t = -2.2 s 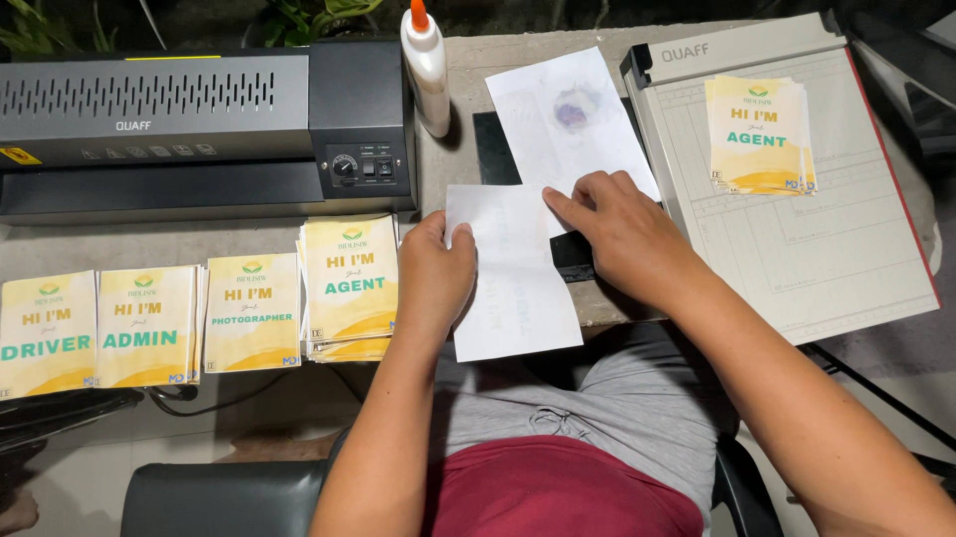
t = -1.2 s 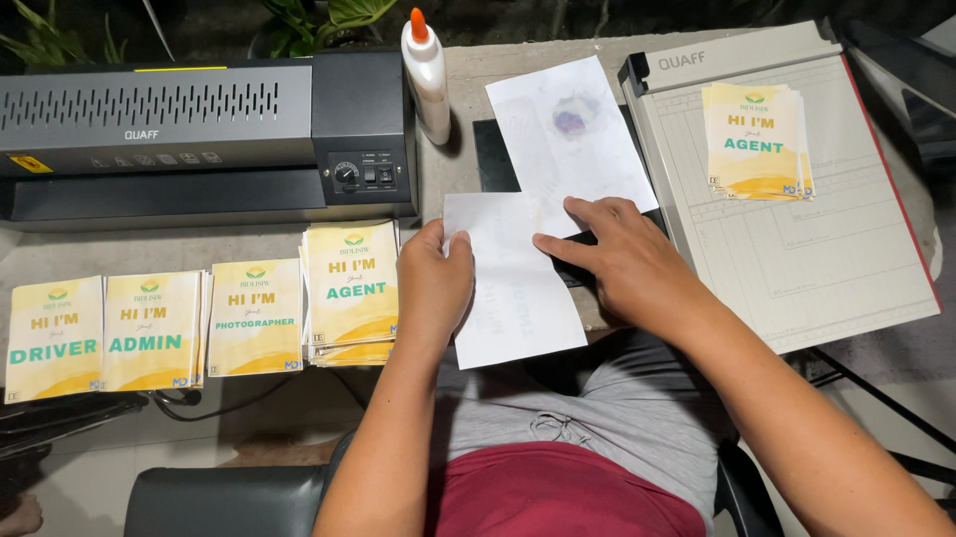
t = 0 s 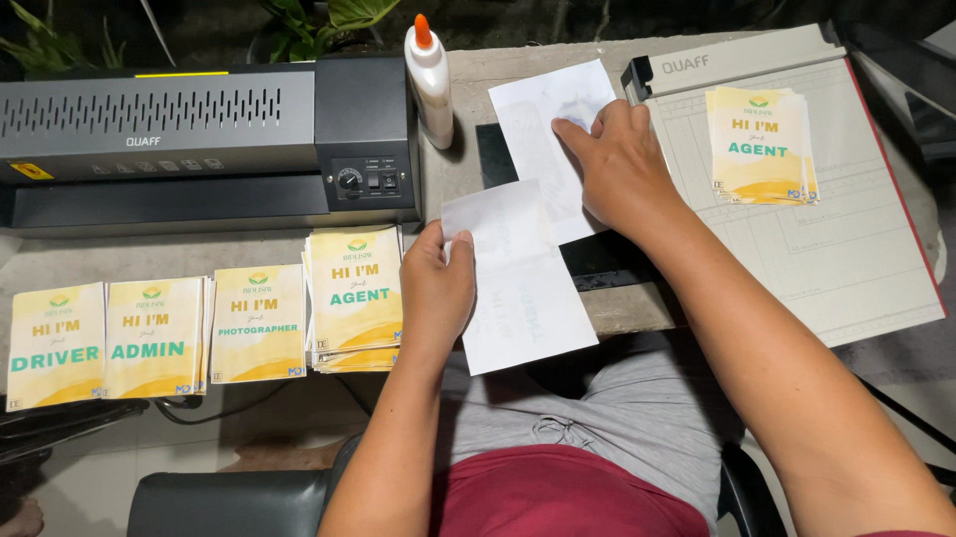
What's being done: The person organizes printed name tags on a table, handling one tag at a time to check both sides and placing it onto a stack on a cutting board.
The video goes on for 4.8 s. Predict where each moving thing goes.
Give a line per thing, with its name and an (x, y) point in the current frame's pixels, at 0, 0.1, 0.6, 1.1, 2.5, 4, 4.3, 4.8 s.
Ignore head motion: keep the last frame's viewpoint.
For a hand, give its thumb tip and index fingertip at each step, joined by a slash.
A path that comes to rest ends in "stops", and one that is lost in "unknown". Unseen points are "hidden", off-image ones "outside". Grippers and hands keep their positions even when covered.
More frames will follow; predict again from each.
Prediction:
white folded paper name tag: (517, 276) (517, 273) (512, 271) (513, 278) (500, 307) (533, 348) (540, 344) (545, 204)
left hand: (461, 239)/(468, 224) (461, 238)/(470, 222) (458, 231)/(466, 216) (463, 236)/(472, 223) (461, 254)/(478, 240) (525, 288)/(545, 264) (536, 280)/(551, 277) (455, 208)/(487, 202)
right hand: (600, 155)/(560, 130) (604, 154)/(565, 132) (617, 208)/(563, 198) (619, 239)/(569, 247) (624, 200)/(603, 162) (615, 237)/(613, 142) (587, 291)/(580, 159) (590, 194)/(659, 91)

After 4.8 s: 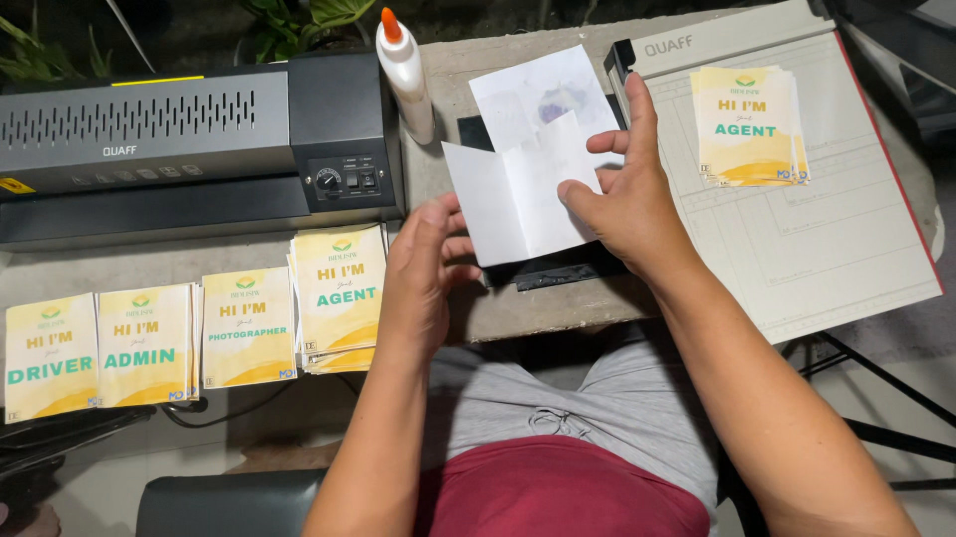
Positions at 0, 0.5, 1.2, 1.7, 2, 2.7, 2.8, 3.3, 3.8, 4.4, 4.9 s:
white folded paper name tag: (524, 197) (514, 155) (512, 210) (510, 209) (510, 212) (508, 214) (510, 215) (509, 218) (508, 216) (505, 223) (499, 227)
left hand: (431, 205)/(468, 197) (462, 183)/(457, 163) (470, 226)/(450, 205) (475, 233)/(429, 199) (472, 236)/(427, 199) (469, 237)/(425, 202) (471, 237)/(426, 202) (471, 237)/(425, 200) (470, 239)/(427, 202) (468, 241)/(445, 216) (467, 242)/(430, 205)
right hand: (570, 185)/(637, 76) (583, 142)/(677, 10) (577, 238)/(559, 203) (568, 259)/(572, 229) (535, 291)/(532, 243) (565, 273)/(573, 232) (573, 269)/(588, 227) (583, 276)/(594, 241) (590, 248)/(611, 225) (557, 138)/(566, 111) (550, 216)/(541, 185)

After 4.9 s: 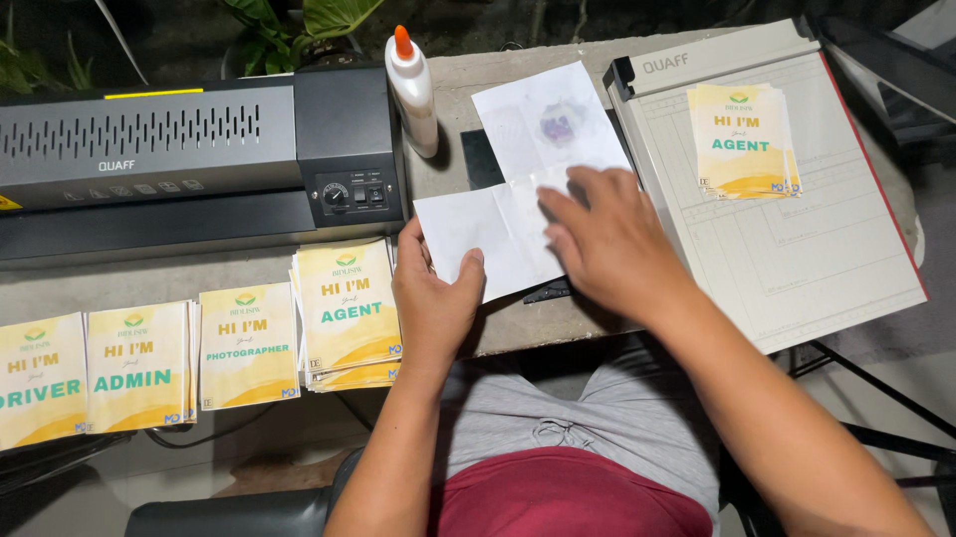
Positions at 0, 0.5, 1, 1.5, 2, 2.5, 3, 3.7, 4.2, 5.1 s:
right hand: (555, 228)/(545, 197) (532, 281)/(535, 232) (550, 271)/(560, 222) (541, 285)/(547, 234) (549, 289)/(556, 253) (556, 159)/(564, 120) (550, 155)/(550, 135) (515, 255)/(519, 208) (513, 241)/(515, 198) (553, 141)/(558, 129)

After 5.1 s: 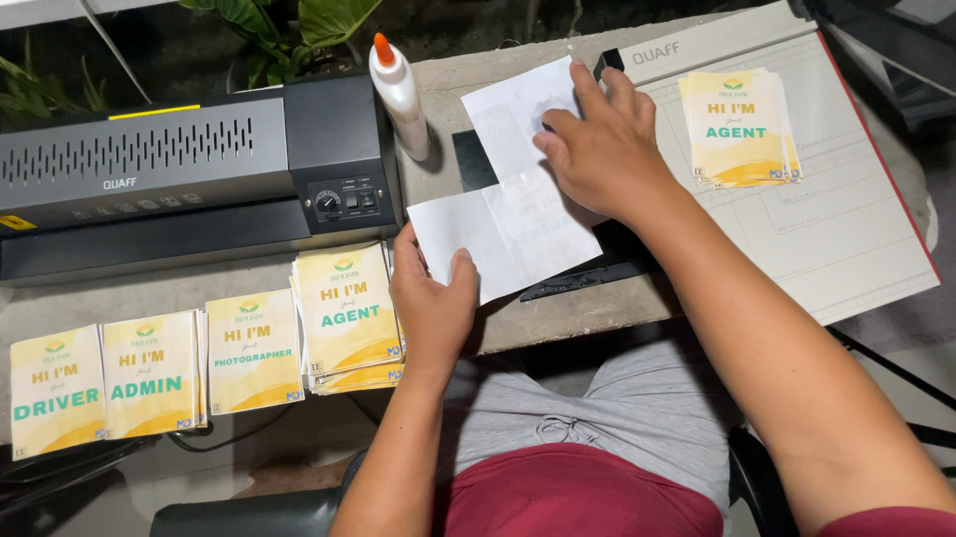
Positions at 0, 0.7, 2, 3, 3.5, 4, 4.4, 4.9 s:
right hand: (545, 140)/(550, 127) (608, 213)/(564, 186) (617, 213)/(565, 194) (618, 186)/(561, 149) (572, 140)/(546, 118) (620, 229)/(569, 206) (632, 261)/(574, 223) (638, 246)/(579, 214)

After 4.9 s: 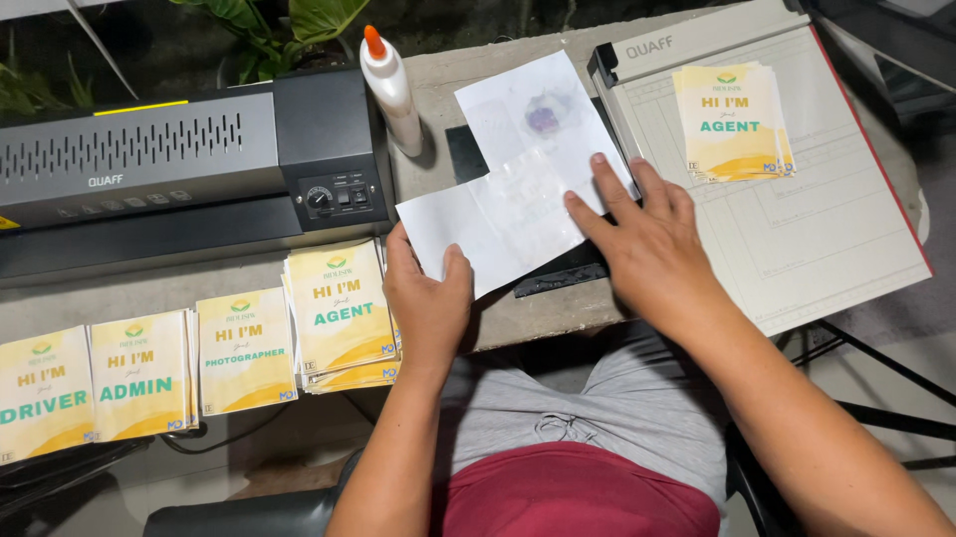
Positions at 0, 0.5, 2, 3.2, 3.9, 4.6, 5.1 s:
white folded paper name tag: (494, 230) (493, 230) (495, 230) (516, 231) (516, 234) stops
left hand: (452, 251)/(417, 220) (452, 251)/(417, 220) (454, 249)/(419, 219) (459, 238)/(432, 215) (460, 241)/(447, 226) (458, 244)/(425, 219) (459, 247)/(422, 218)
right hand: (629, 242)/(570, 211) (633, 239)/(566, 214) (606, 251)/(552, 224) (537, 148)/(546, 116) (604, 140)/(562, 120) (587, 185)/(543, 169) (588, 232)/(547, 220)

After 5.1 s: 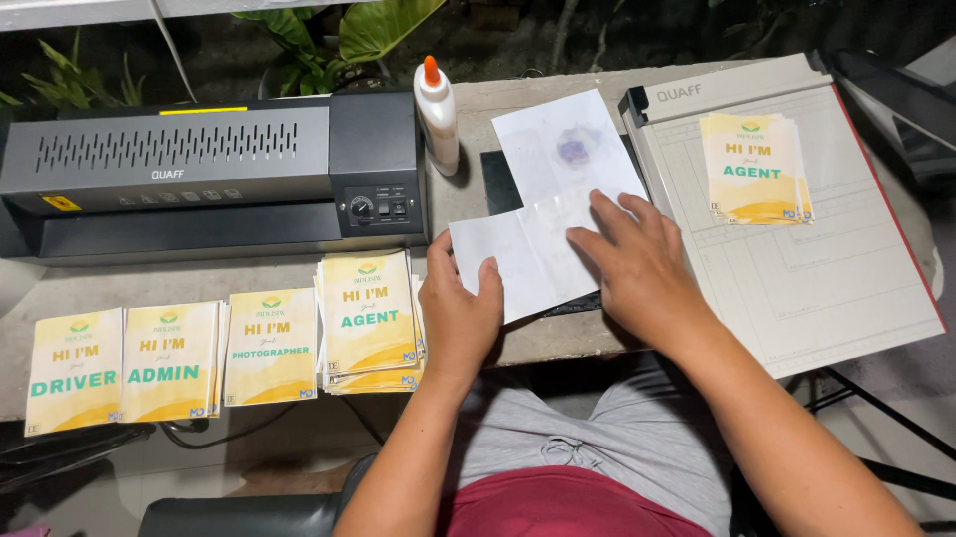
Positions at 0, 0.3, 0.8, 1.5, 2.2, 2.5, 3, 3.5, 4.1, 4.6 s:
right hand: (609, 259)/(570, 245) (619, 262)/(570, 239) (645, 270)/(583, 230) (621, 250)/(566, 224) (645, 188)/(587, 141) (609, 169)/(564, 142) (615, 271)/(562, 267) (592, 270)/(553, 273) (662, 256)/(612, 231) (660, 278)/(609, 259)

